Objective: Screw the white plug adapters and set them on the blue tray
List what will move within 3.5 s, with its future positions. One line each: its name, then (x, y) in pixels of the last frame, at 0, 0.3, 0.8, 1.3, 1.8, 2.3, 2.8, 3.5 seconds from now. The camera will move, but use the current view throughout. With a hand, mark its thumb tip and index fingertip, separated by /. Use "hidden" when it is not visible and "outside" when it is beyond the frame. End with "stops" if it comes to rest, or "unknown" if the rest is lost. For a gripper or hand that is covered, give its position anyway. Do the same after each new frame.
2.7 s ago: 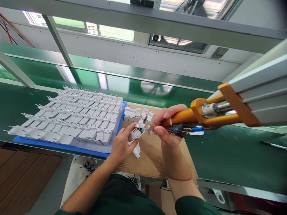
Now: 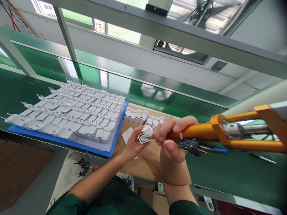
white plug adapter: (145, 136) (145, 136) (145, 136) (144, 136) (144, 136) (141, 138) (137, 139) (140, 136)
orange electric screwdriver: (216, 130) (215, 130) (216, 130) (216, 130) (216, 130) (216, 130) (214, 126) (212, 126)
left hand: (151, 142)/(144, 129) (150, 142)/(144, 129) (149, 142)/(143, 129) (149, 142)/(143, 129) (148, 143)/(143, 129) (145, 145)/(142, 131) (138, 145)/(139, 134) (140, 141)/(144, 136)
right hand: (163, 143)/(177, 131) (164, 143)/(177, 131) (163, 142)/(177, 131) (162, 143)/(177, 132) (163, 142)/(176, 132) (179, 167)/(179, 131) (184, 163)/(178, 127) (178, 159)/(176, 130)

